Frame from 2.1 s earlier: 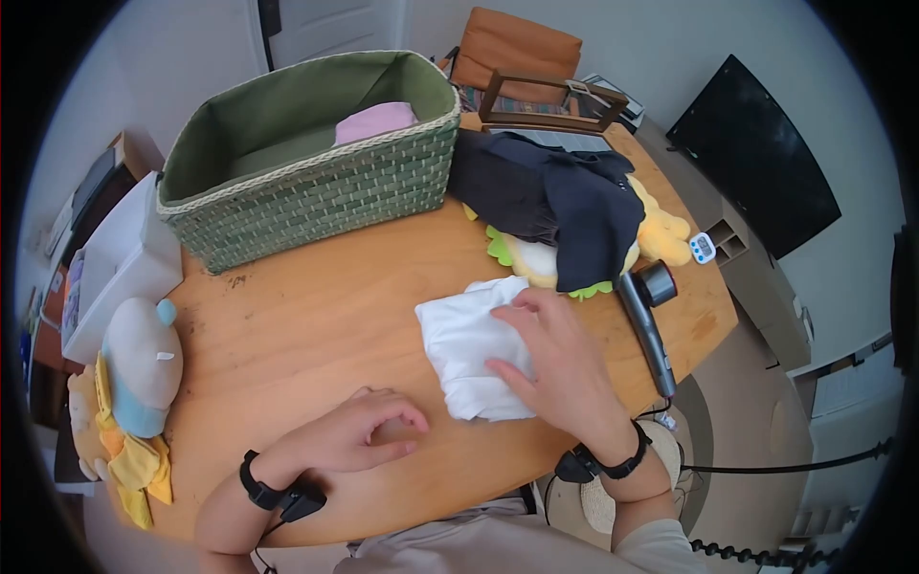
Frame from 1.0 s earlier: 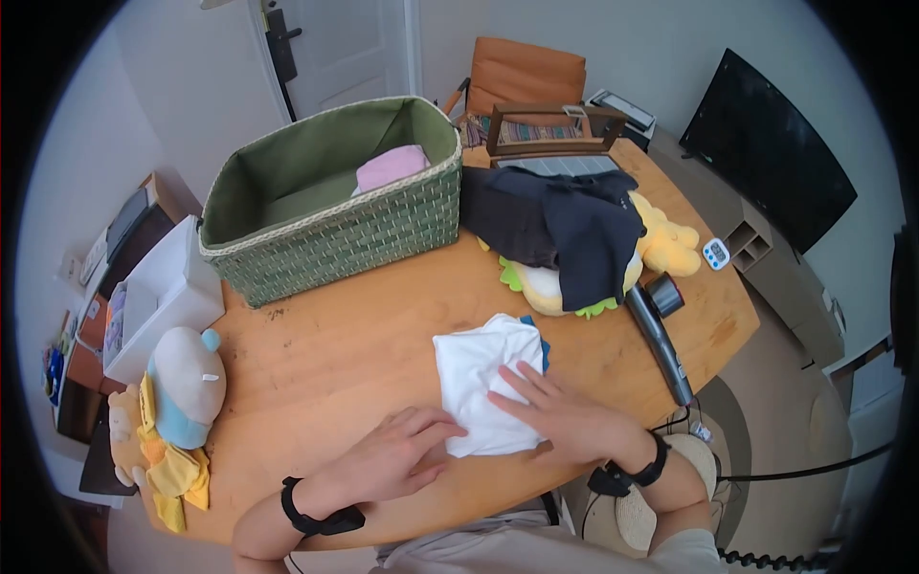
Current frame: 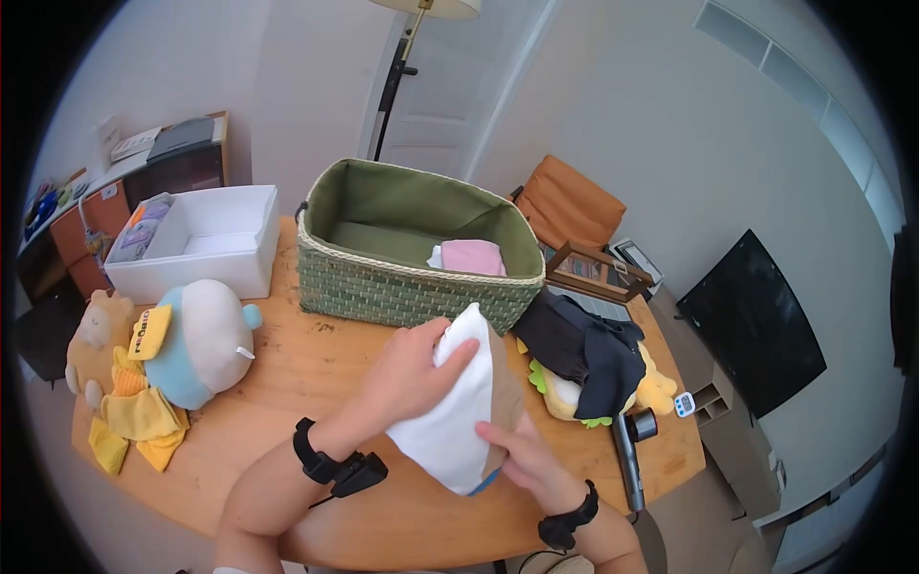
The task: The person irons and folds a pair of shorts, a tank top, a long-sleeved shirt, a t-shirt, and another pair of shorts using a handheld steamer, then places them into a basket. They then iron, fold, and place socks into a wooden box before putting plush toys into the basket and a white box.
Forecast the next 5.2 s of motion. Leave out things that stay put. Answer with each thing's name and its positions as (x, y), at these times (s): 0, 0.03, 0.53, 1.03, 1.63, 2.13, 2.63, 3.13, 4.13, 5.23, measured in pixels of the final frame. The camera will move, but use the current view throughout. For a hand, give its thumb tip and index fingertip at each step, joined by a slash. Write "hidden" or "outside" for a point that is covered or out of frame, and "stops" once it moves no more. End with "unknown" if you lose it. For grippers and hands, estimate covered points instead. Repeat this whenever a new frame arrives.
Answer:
folded white shirt: (462, 405) (458, 405) (518, 134) (460, 250) stops
dark printed t-shirt: (603, 359) (603, 359) (603, 359) (603, 359) (603, 359) (613, 356) (712, 223) (604, 385) (435, 444) (426, 469)
left hand: (474, 345)/(452, 346) (471, 342)/(448, 343) (428, 323)/(403, 325) (438, 345)/(417, 341) (465, 482)/(462, 465) (432, 457)/(407, 459) (430, 456)/(409, 459) (487, 486)/(503, 444) (305, 513)/(315, 511) (382, 393)/(359, 391)
right hand: (482, 422)/(484, 382) (476, 415)/(477, 377) (522, 180)/(518, 147) (438, 245)/(442, 246) (542, 383)/(548, 368) (607, 357)/(614, 352) (776, 194)/(751, 186) (708, 220)/(672, 238) (547, 529)/(547, 511) (491, 534)/(481, 523)

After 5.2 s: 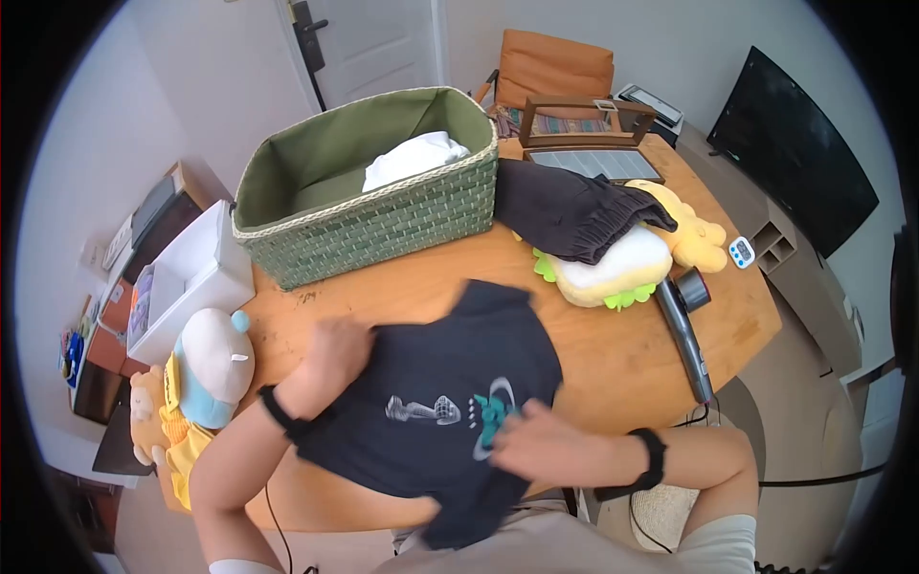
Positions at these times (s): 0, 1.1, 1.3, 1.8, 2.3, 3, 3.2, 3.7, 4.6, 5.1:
dark printed t-shirt: (438, 406) (428, 399) (430, 400) (449, 411) (450, 401) (452, 405) (451, 405) (418, 407) stops
gray and red handheld steamer: (682, 327) (682, 327) (682, 327) (682, 327) (681, 319) (680, 405) (616, 430) (545, 414) (440, 297) (512, 332)
left hand: (375, 339)/(355, 345) (292, 336)/(288, 333) (336, 474)/(326, 463) (376, 558)/(379, 540) (371, 408)/(353, 376) (326, 369)/(301, 350) (301, 379)/(290, 372) (364, 415)/(359, 406) (448, 494)/(488, 463) (440, 492)/(487, 463)
right hand: (522, 467)/(510, 455) (557, 298)/(560, 284) (528, 437)/(528, 415) (568, 446)/(560, 442) (676, 341)/(696, 332) (660, 473)/(665, 444) (605, 498)/(608, 472) (537, 479)/(540, 449) (426, 325)/(434, 311) (497, 376)/(507, 356)

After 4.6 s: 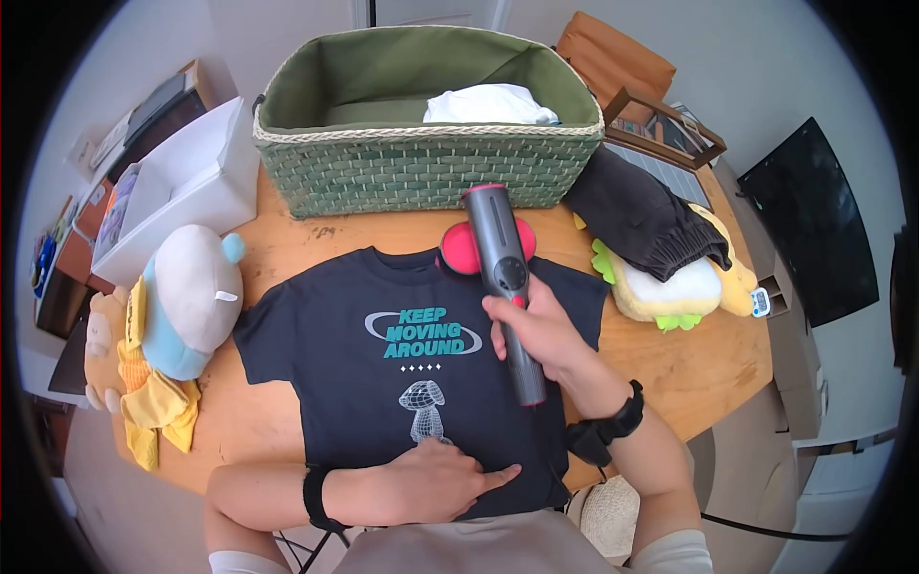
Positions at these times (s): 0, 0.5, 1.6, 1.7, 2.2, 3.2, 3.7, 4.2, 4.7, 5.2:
dark printed t-shirt: (425, 380) (425, 380) (425, 380) (425, 380) (425, 380) (425, 380) (425, 380) (425, 380) (424, 370) (450, 344)
gray and red handheld steamer: (503, 273) (578, 337) (483, 363) (458, 349) (343, 273) (248, 351) (349, 310) (711, 332) (737, 342) (702, 339)
left hand: (467, 496)/(514, 467) (458, 493)/(511, 466) (441, 500)/(475, 473) (441, 496)/(482, 470) (447, 493)/(484, 469) (437, 503)/(480, 475) (447, 516)/(482, 475) (498, 371)/(498, 337) (492, 247)/(484, 224) (483, 310)/(484, 284)
right hand: (483, 303)/(491, 286) (562, 380)/(571, 358) (485, 399)/(484, 364) (470, 392)/(466, 357) (370, 308)/(374, 283) (311, 390)/(305, 356) (392, 371)/(381, 324) (673, 379)/(651, 327) (676, 389)/(646, 342) (650, 376)/(626, 350)

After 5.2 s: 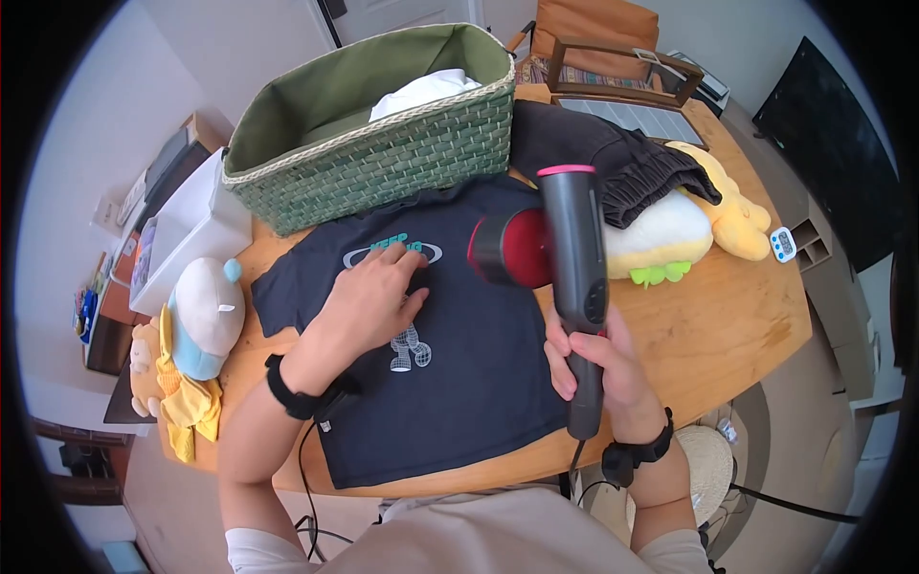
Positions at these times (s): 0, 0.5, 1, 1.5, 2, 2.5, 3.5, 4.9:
gray and red handheld steamer: (570, 280) (533, 395) (574, 446) (489, 324) (454, 231) (463, 406) (320, 317) (666, 334)
left hand: (420, 289)/(419, 264) (441, 485)/(461, 456) (430, 478)/(466, 453) (412, 479)/(462, 458) (413, 481)/(460, 459) (359, 505)/(362, 483) (339, 476)/(328, 483) (345, 473)/(329, 473)
right hand: (574, 338)/(555, 310) (533, 453)/(527, 405) (564, 506)/(574, 459) (479, 366)/(491, 348) (441, 247)/(456, 256) (465, 459)/(464, 411) (312, 346)/(325, 336) (664, 371)/(691, 353)

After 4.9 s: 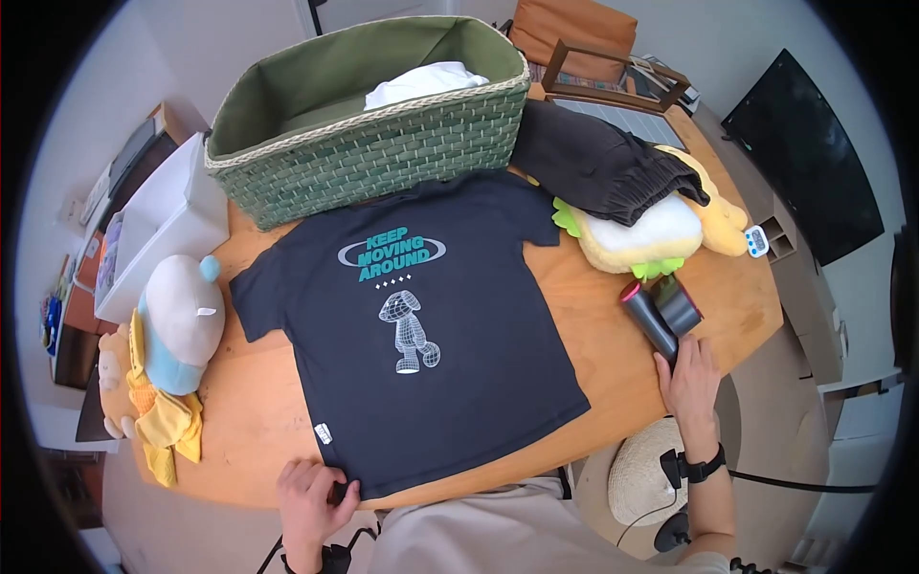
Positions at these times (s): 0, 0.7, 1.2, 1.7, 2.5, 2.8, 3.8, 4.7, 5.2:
dark printed t-shirt: (416, 324) (422, 328) (434, 353) (402, 391) (429, 356) (448, 358) (422, 362) (445, 350) (435, 362)
left hand: (352, 486)/(337, 489) (389, 508)/(378, 504) (250, 363)/(228, 357) (177, 385)/(189, 381) (465, 227)/(457, 226) (456, 384)/(461, 357) (407, 494)/(425, 459) (340, 390)/(336, 355) (343, 395)/(339, 364)
right hand: (658, 358)/(682, 340) (466, 511)/(464, 489) (435, 528)/(415, 517) outside/(459, 560) (584, 456)/(595, 454) (597, 452)/(577, 423) (533, 523)/(505, 500) (506, 251)/(526, 256) (400, 316)/(394, 293)

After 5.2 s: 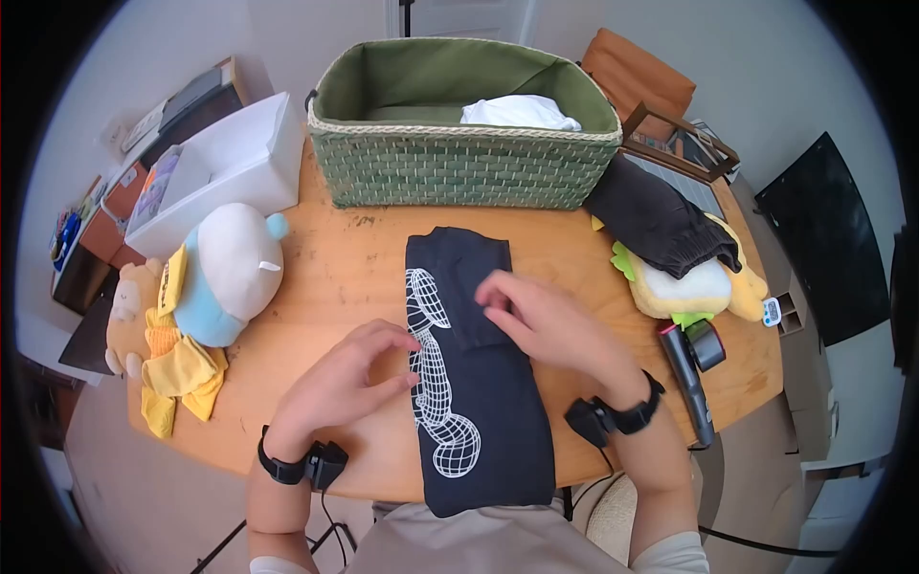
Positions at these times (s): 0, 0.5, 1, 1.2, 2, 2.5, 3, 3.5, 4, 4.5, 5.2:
dark printed t-shirt: (477, 370) (472, 365) (480, 380) (489, 398) (519, 451) (517, 427) (534, 435) (560, 169) (548, 42) (548, 114) (605, 112)
left hand: (412, 381)/(413, 351) (417, 496)/(456, 479) (449, 513)/(458, 498) (445, 496)/(437, 484) (475, 516)/(478, 501) (459, 433)/(472, 393) (510, 430)/(516, 388) (579, 143)/(560, 112) (550, 26)/(529, 22) (568, 116)/(558, 111) (679, 250)/(645, 219)
right hand: (488, 316)/(483, 295) (572, 491)/(540, 461) (549, 490)/(539, 481) (550, 462)/(554, 443) (576, 498)/(571, 475) (556, 451)/(553, 416) (560, 378)/(561, 344) (593, 342)/(602, 333) (583, 346)/(591, 336) (589, 355)/(597, 344) (588, 362)/(593, 359)

